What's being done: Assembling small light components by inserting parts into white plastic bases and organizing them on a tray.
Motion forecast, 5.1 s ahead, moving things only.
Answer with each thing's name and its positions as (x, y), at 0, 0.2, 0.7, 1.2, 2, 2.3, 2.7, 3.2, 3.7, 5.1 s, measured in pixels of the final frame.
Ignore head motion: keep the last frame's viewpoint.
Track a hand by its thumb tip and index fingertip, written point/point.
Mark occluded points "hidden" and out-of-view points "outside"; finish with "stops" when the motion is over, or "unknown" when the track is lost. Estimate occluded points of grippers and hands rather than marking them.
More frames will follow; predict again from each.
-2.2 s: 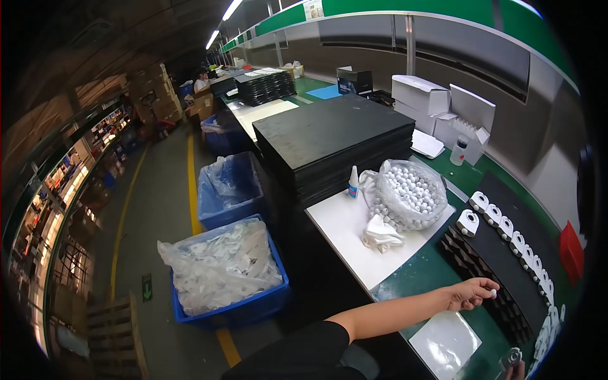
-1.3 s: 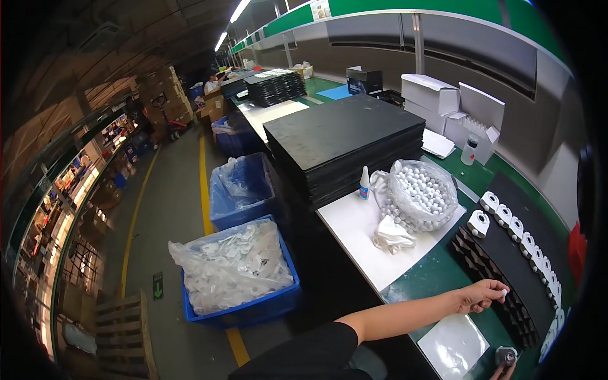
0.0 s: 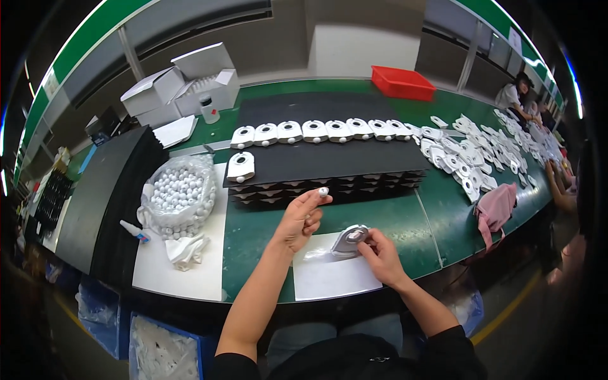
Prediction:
white plastic light base: (350, 241) (343, 244) (342, 250) (377, 217) (368, 220) (320, 175) (267, 164) stops
white plastic light base: hidden hidden hidden hidden hidden hidden hidden hidden (473, 181) (345, 243)
small white dome cap: (324, 192) (325, 194) (328, 198) (346, 214) (348, 230) (305, 198) (268, 178) stops
small white dome cap: hidden hidden hidden hidden hidden hidden (317, 218) (308, 208) (316, 205) (327, 200)
left hand: (321, 195)/(326, 192) (321, 197)/(327, 192) (323, 202)/(327, 193) (341, 216)/(343, 210) (350, 234)/(346, 228) (305, 193)/(326, 203) (314, 207)/(325, 201) (308, 195)/(319, 202) (312, 194)/(317, 205) (324, 201)/(329, 197)
right hand: (361, 246)/(359, 240) (356, 249)/(355, 244) (356, 251)/(355, 243) (376, 222)/(372, 214) (368, 223)/(365, 218) (333, 181)/(329, 171) (274, 158)/(277, 156) (391, 150)/(389, 140) (460, 197)/(464, 197) (355, 247)/(354, 240)

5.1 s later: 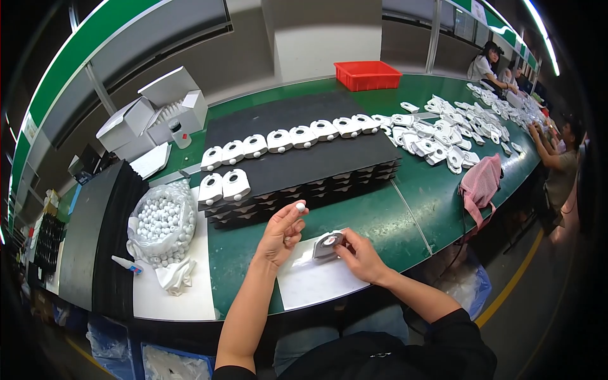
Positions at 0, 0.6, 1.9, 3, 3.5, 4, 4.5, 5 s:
white plastic light base: (327, 246) (350, 229) (345, 209) (317, 199) (264, 173) stops
white plastic light base: hidden hidden hidden hidden hidden hidden (417, 153) (423, 202)
small white dome cap: (301, 207) (309, 213) (318, 220) (309, 226) (271, 186) (262, 186) stops
left hand: (297, 209)/(303, 204) (305, 214)/(311, 209) (317, 222)/(318, 217) (323, 227)/(310, 201) (234, 202)/(245, 205) (250, 200)/(259, 201) (285, 213)/(294, 208) (289, 209)/(296, 207)
right hand: (338, 249)/(336, 242) (350, 233)/(346, 229) (349, 216)/(343, 209) (328, 205)/(321, 196) (273, 166)/(275, 159) (310, 148)/(309, 140) (417, 165)/(422, 151) (421, 213)/(435, 207)

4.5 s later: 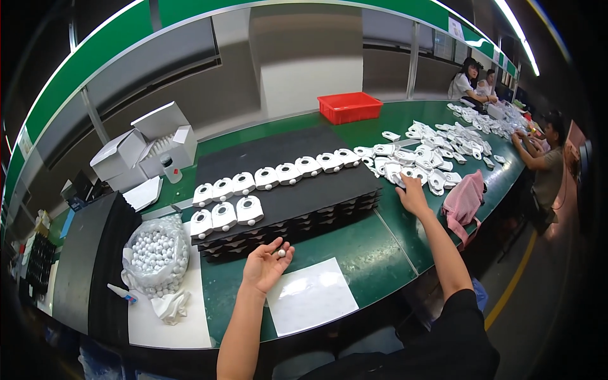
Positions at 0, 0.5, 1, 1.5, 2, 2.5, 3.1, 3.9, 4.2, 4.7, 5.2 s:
white plastic light base: (399, 180) (407, 226) (359, 242) (313, 276) (314, 280) (336, 257) (331, 269) (332, 242) (323, 244) (282, 200) (272, 204)
small white dome cap: (281, 253) (282, 242) (280, 237) (283, 237) (284, 238) (294, 245) (304, 250) (310, 254) (312, 261) (289, 216) (277, 215)
left hand: (274, 246)/(282, 240) (278, 242)/(285, 240) (276, 238)/(284, 233) (281, 242)/(283, 235) (282, 242)/(286, 233) (292, 249)/(294, 240) (304, 254)/(308, 247) (311, 260)/(311, 250) (316, 270)/(311, 262) (294, 240)/(296, 238) (272, 235)/(286, 241)
right hand: (400, 191)/(404, 177) (405, 237)/(419, 230) (376, 246)/(372, 243) (325, 278)/(322, 272) (327, 278)/(325, 272) (338, 263)/(332, 256) (344, 274)/(344, 273) (335, 247)/(331, 241) (330, 252)/(324, 243) (294, 197)/(293, 186) (325, 176)/(325, 165)

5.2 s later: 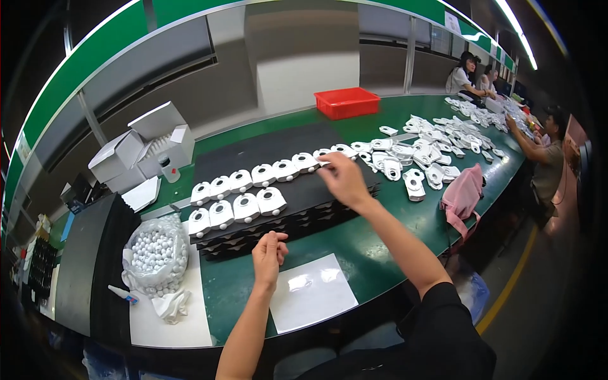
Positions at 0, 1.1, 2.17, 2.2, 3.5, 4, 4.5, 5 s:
white plastic light base: (414, 184) (396, 216) (316, 267) (315, 268) (337, 246) (327, 259) (326, 229) (317, 232)
left hand: (273, 232)/(287, 238) (171, 240)/(164, 236) (304, 241)/(308, 239) (301, 241)/(305, 240) (298, 247)/(302, 242) (301, 250)/(305, 240) (306, 254)/(305, 244) (309, 254)/(307, 242)
right hand: (325, 172)/(325, 161) (408, 216)/(407, 211) (335, 269)/(332, 262) (333, 270)/(330, 263) (340, 253)/(338, 247) (347, 265)/(348, 264) (331, 235)/(327, 228) (329, 235)/(325, 229)

